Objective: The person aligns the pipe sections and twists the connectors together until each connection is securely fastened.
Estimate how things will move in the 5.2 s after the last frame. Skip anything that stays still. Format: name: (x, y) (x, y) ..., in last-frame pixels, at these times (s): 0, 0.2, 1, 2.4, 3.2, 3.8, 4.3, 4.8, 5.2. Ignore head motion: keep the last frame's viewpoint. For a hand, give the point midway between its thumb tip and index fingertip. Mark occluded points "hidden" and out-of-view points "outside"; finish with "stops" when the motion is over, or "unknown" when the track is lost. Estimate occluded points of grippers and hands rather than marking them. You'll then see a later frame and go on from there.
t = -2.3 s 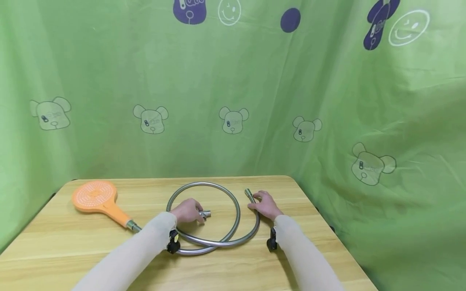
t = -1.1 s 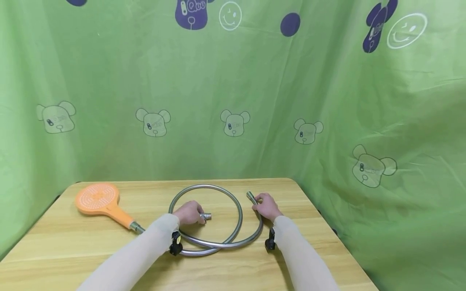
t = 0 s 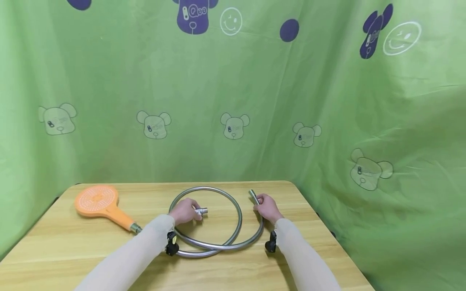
metal shower hose with orange shower head: (219, 247) (220, 247) (220, 248) (219, 249) (216, 248) (213, 250) (210, 250) (207, 253) (206, 254)
small chrome valve connector: (201, 211) (202, 212) (196, 209) (196, 205) stops
left hand: (213, 214) (214, 215) (208, 212) (209, 207) (209, 204) stops
right hand: (267, 201) (268, 200) (267, 195) (257, 190) (244, 189) (234, 192) (229, 194) (223, 196) (221, 198)

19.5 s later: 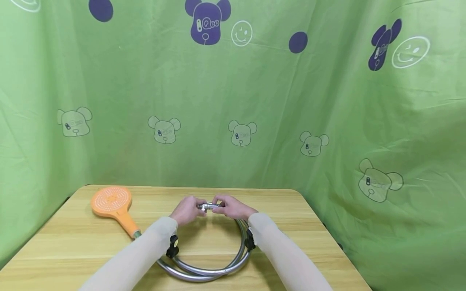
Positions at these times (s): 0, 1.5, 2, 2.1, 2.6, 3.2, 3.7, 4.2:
small chrome valve connector: (204, 207) (206, 203) (210, 196) (212, 196) (221, 195) (228, 195) (234, 198) (236, 201)
left hand: (220, 209) (221, 203) (217, 199) (215, 199) (212, 199) (207, 199) stops
right hand: (224, 209) (225, 206) (231, 203) (232, 203) (239, 202) (245, 201) (251, 205) (254, 208)

